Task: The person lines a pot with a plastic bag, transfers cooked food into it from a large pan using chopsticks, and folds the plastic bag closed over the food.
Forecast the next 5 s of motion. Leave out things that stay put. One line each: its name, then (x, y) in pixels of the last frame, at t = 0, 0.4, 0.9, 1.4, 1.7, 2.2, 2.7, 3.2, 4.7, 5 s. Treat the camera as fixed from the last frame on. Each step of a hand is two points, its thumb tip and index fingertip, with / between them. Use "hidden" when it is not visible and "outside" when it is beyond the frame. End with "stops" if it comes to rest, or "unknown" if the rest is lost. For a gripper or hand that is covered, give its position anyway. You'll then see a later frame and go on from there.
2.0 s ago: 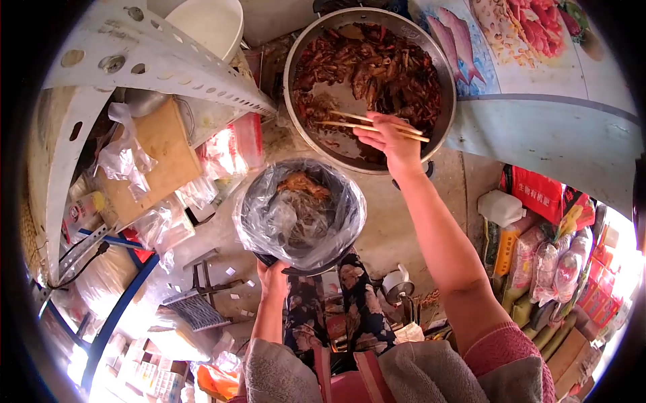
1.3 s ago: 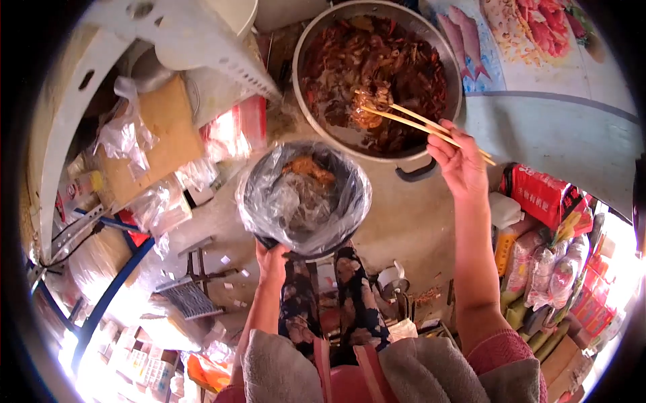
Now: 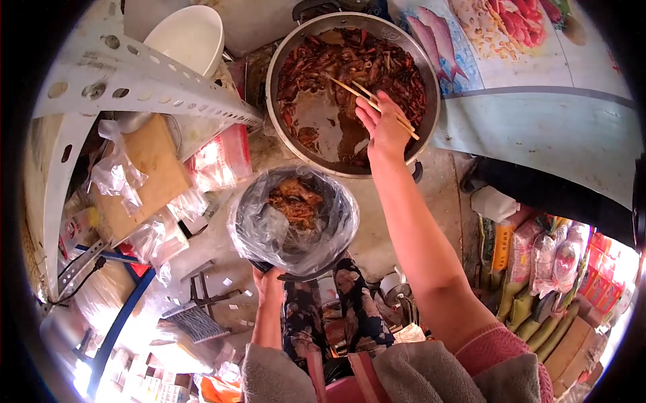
pair of wooden chopsticks: (374, 106) (386, 118) (325, 235) (394, 142) (387, 130) (398, 138) (329, 250) (422, 144) (425, 144) (412, 148)
braised meat chunk: (348, 86) (340, 93) (280, 220) hidden hidden hidden hidden hidden hidden hidden
braised meat piece: hidden hidden (351, 102) (351, 102) (349, 100) (349, 111) (285, 230) (289, 236) stops
right hand: (386, 100)/(380, 93) (393, 136)/(395, 115) (324, 233)/(317, 227) (400, 135)/(392, 124) (394, 122)/(387, 120) (424, 146)/(412, 138) (329, 250)/(322, 244) (421, 141)/(417, 130) (428, 143)/(416, 133) (409, 143)/(399, 139)

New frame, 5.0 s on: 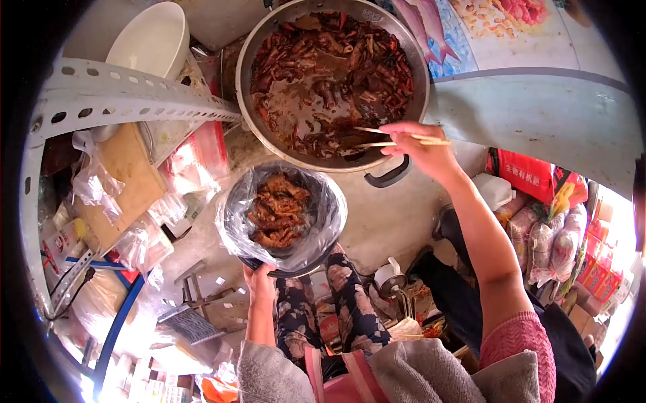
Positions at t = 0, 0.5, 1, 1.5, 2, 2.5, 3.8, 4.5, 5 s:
pair of wooden chopsticks: (402, 138) (408, 145) (390, 124) (375, 125) (372, 122) (382, 115) (332, 223) (383, 112) (400, 124)
braised meat piece: hidden hidden (317, 147) (316, 140) (307, 139) (303, 136) (299, 233) (302, 228) (305, 228)
right hand: (398, 132)/(387, 129) (409, 137)/(396, 131) (397, 115)/(386, 115) (372, 117)/(362, 118) (390, 108)/(377, 112) (401, 104)/(387, 100) (331, 228)/(322, 225) (389, 104)/(380, 100) (405, 118)/(393, 109)

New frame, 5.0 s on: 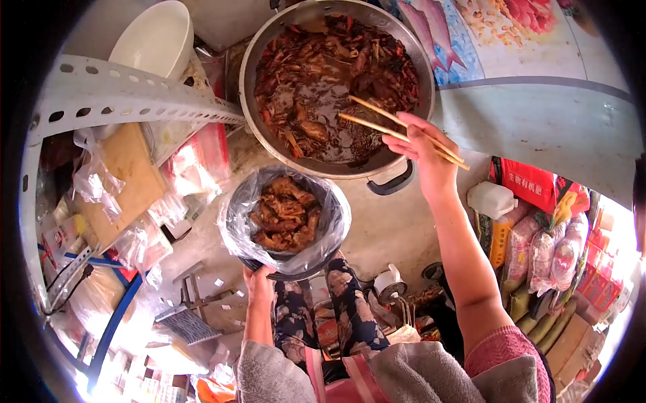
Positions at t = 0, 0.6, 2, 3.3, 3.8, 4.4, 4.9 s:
pair of wooden chopsticks: (406, 131) (372, 86) (343, 210) (425, 118) (415, 118) (428, 122) (347, 221)
braised meat chunk: hidden (310, 95) (281, 203) (290, 206) (292, 205) (291, 205) hidden
large braised meat piece: hidden hidden hidden (375, 105) (361, 111) (365, 107) (268, 228)
right hand: (411, 124)/(399, 115) (369, 73)/(361, 77) (346, 207)/(335, 199) (426, 112)/(417, 106) (420, 112)/(410, 109) (453, 125)/(441, 120) (362, 207)/(350, 206)

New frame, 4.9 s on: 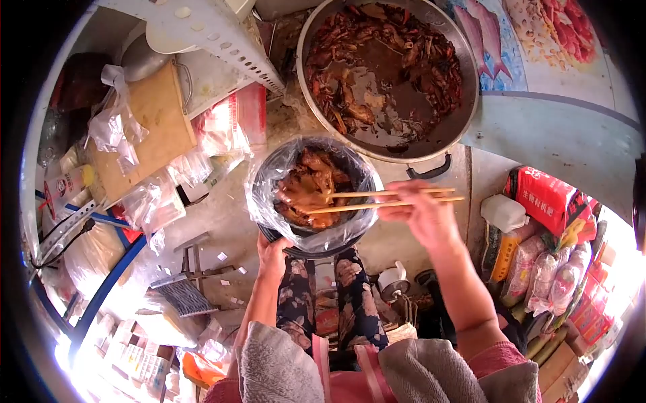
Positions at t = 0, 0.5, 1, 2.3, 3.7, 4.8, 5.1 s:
pair of wooden chopsticks: (389, 199) (455, 126) (382, 127) (397, 88) (353, 216) (406, 138) (383, 116)
braised meat piece: (356, 109) (356, 109) (359, 96) (346, 72) (290, 201) stops
right hand: (406, 187)/(394, 185) (472, 123)/(453, 117) (373, 125)/(369, 117) (398, 78)/(389, 75) (364, 209)/(353, 204) (409, 140)/(395, 125) (385, 125)/(370, 110)

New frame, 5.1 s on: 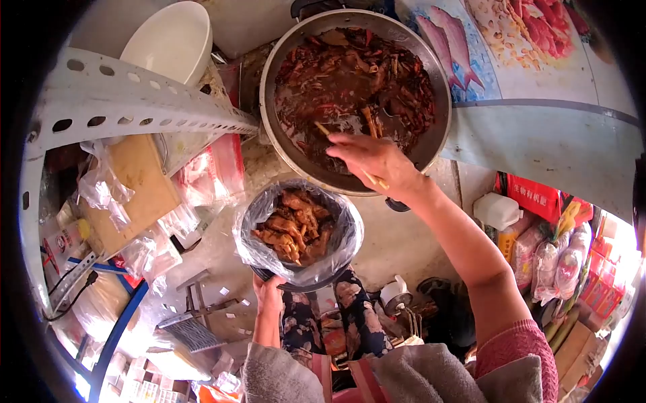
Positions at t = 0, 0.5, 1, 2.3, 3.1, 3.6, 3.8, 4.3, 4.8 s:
dark pot lined with a clear plastic bag: (299, 234) (296, 235) (296, 234) (298, 234) (297, 231) (299, 237) (304, 253) (384, 287) (432, 292)
pair of wooden chopsticks: (351, 156) (413, 126) (377, 124) (359, 129) (395, 224) (365, 277) (387, 306) (433, 355) (469, 356)
braised meat piece: (278, 242) (275, 243) (276, 242) (279, 243) (277, 240) (278, 247) (283, 263) hidden hidden
glossy braised meat piece: hidden (344, 111) (316, 109) (295, 137) (310, 223) (298, 227) (305, 242) (392, 279) (438, 289)
left hand: (280, 280)/(269, 261) (279, 280)/(269, 262) (280, 279)/(269, 262) (280, 279)/(272, 265) (280, 276)/(272, 264) (281, 284)/(272, 267) (283, 301)/(273, 281) (347, 324)/(342, 293) (408, 315)/(404, 293)
right hand: (355, 164)/(337, 153) (416, 125)/(406, 108) (378, 113)/(367, 105) (358, 120)/(349, 120) (407, 210)/(393, 208) (366, 278)/(357, 267) (390, 306)/(381, 297) (438, 353)/(435, 345) (471, 356)/(470, 349)

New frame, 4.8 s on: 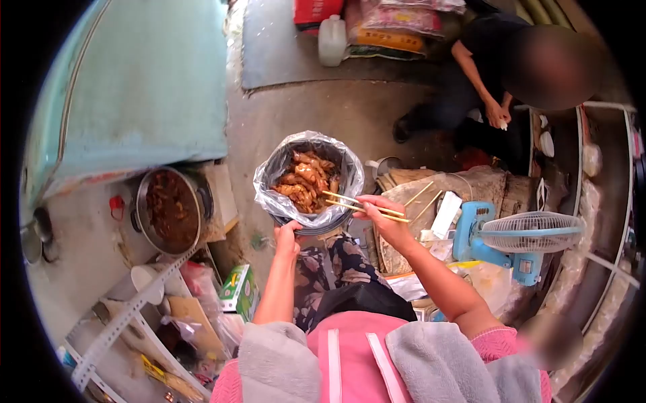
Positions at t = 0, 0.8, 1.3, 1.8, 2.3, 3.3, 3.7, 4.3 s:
dark pot lined with a clear plastic bag: (309, 182) (349, 167) (344, 166) (323, 166) (332, 167) (339, 168) stops
pair of wooden chopsticks: (365, 207) (424, 207) (432, 207) (430, 211) (431, 216) (436, 217) (436, 217) (428, 211)
glossy braised meat piece: (311, 174) (354, 163) (349, 160) (331, 160) (335, 160) (344, 160) (343, 160) (346, 155)
left hand: (297, 226)/(289, 212) (322, 208)/(325, 201) (316, 215)/(319, 206) (302, 220)/(306, 210) (306, 222)/(311, 213) (315, 224)/(317, 211) stops
right hand: (365, 206)/(358, 200) (426, 207)/(417, 199) (436, 207)/(426, 199) (436, 211)/(424, 201) (434, 215)/(423, 204) (440, 216)/(429, 205) (441, 216)/(430, 206) (432, 210)/(421, 200)

